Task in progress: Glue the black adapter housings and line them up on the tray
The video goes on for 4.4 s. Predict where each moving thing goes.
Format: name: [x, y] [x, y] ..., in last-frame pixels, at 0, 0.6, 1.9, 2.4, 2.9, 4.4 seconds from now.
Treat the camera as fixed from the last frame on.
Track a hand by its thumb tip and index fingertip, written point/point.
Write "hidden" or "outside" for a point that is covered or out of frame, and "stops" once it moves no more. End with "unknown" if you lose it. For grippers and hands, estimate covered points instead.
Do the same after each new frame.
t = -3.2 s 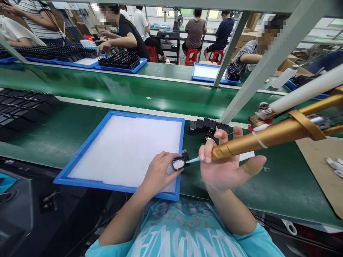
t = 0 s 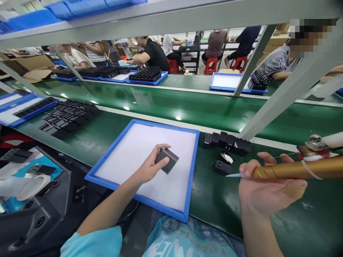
gold glue dispenser: [311, 170] [309, 167] [309, 173] [297, 166] [273, 157] [275, 161]
black adapter housing: [167, 160] [133, 122] [136, 118] stops
black adapter housing: [208, 139] [208, 139] [174, 160] [173, 166] [179, 171] [183, 173]
left hand: [166, 155]/[167, 145] [136, 126]/[131, 114] [173, 167]/[177, 152] [167, 164]/[167, 155] [177, 174]/[174, 162] [185, 177]/[185, 163]
right hand: [311, 181]/[280, 155] [305, 181]/[280, 155] [298, 182]/[282, 160] [286, 175]/[265, 149] [259, 165]/[239, 139] [267, 171]/[242, 149]

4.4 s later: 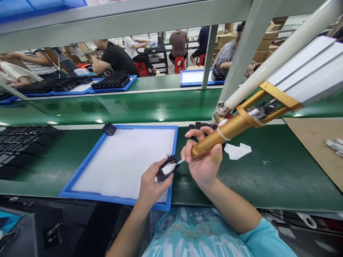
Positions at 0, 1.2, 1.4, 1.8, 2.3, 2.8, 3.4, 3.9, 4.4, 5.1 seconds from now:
gold glue dispenser: [223, 133] [219, 136] [219, 137] [230, 136] [243, 136] [246, 136] [246, 134] [248, 133] stops
black adapter housing: [167, 169] [175, 169] [176, 170] [156, 161] [153, 163] [155, 164] [154, 161] [146, 166] [145, 167] [115, 129]
left hand: [169, 172]/[167, 160] [179, 171]/[176, 160] [180, 171]/[176, 160] [158, 166]/[156, 156] [155, 160]/[161, 153] [155, 164]/[159, 156] [156, 162]/[156, 152] [142, 158]/[152, 144] [139, 162]/[147, 144] [121, 131]/[114, 120]
right hand: [218, 143]/[202, 132] [213, 147]/[197, 138] [214, 149]/[197, 139] [234, 150]/[212, 129] [245, 148]/[225, 129] [246, 145]/[227, 129] [244, 144]/[228, 128] [243, 143]/[233, 132] [242, 143]/[232, 132] [242, 142]/[230, 132]

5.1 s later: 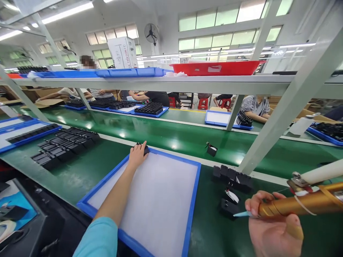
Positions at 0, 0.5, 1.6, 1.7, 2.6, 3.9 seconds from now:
gold glue dispenser: [305, 204] [305, 204] [301, 204] [303, 202] [266, 181] [274, 193]
black adapter housing: [212, 150] [212, 150] [205, 187] [201, 198] [192, 197] [225, 224]
left hand: [147, 151]/[145, 141] [149, 148]/[144, 137] [184, 194]/[189, 170] [180, 205]/[188, 179] [186, 201]/[183, 189] [197, 216]/[200, 200]
right hand: [296, 214]/[274, 193] [293, 212]/[275, 194] [290, 212]/[275, 196] [289, 211]/[273, 195] [267, 192]/[241, 170] [277, 207]/[245, 181]

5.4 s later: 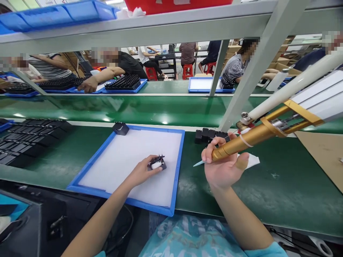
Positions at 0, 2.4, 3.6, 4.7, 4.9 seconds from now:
gold glue dispenser: [247, 140] hidden [259, 147] [256, 146] [257, 145]
black adapter housing: [157, 164] [151, 161] [130, 127] [129, 130] [129, 130]
black adapter housing: [198, 136] [198, 136] [198, 136] [171, 149] [165, 155]
left hand: [161, 165]/[159, 157] [156, 156]/[156, 148] [134, 129]/[128, 119] [173, 157]/[177, 142] [167, 160]/[170, 144]

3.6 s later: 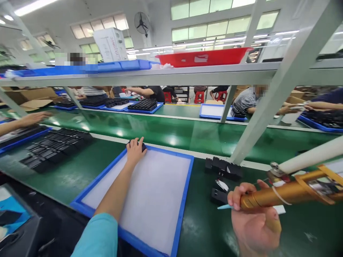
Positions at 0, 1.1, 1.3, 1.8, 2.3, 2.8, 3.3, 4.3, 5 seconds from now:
gold glue dispenser: hidden [327, 212] [317, 214] [287, 213] [287, 213] [289, 214] [279, 208] [249, 192] [236, 186]
black adapter housing: [208, 164] [180, 177] [172, 183] [173, 188] [174, 191] [174, 192] [173, 192] [178, 205] [180, 200]
left hand: [145, 148]/[142, 138] [180, 186]/[186, 170] [173, 188]/[178, 170] [177, 181]/[181, 179] [177, 185]/[182, 179] [173, 188]/[175, 178] [173, 201]/[178, 182] [180, 209]/[182, 193] [183, 206]/[182, 190]
right hand: [274, 207]/[259, 182] [271, 207]/[261, 183] [269, 205]/[259, 182] [267, 202]/[259, 181] [268, 202]/[259, 181] [266, 201]/[259, 181] [257, 197]/[253, 178] [251, 192]/[223, 179] [237, 190]/[213, 165]

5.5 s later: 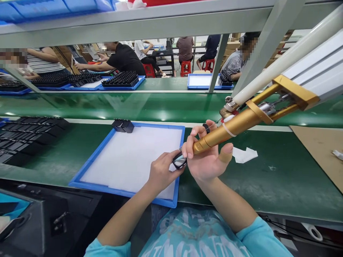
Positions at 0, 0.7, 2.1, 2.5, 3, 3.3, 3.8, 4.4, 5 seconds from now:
gold glue dispenser: [229, 129] [305, 130] [264, 101] stops
black adapter housing: [180, 161] [158, 155] [167, 140] [167, 139] [167, 139] [168, 138] [167, 140] [170, 144] [177, 173]
black adapter housing: hidden [242, 112] [210, 115] [196, 125] [198, 130] stops
black adapter housing: hidden [270, 111] hidden hidden hidden [211, 116] [187, 124] [192, 128] [192, 128]
black tweezers: [227, 154] [227, 154] [227, 154] [227, 154] [227, 154] [227, 154] [227, 154] [222, 161] [212, 176]
left hand: [181, 163]/[180, 152] [160, 162]/[161, 147] [170, 145]/[168, 135] [170, 145]/[168, 135] [170, 145]/[169, 136] [170, 146]/[169, 137] [171, 146]/[169, 135] [175, 153]/[171, 137] [184, 172]/[171, 161]
right hand: [231, 140]/[208, 124] [262, 144]/[270, 138] [207, 116]/[208, 113] [196, 129]/[194, 126] [206, 114]/[208, 110] [205, 115]/[207, 112] [185, 125]/[187, 123] [233, 155]/[229, 157] [219, 178]/[214, 174]

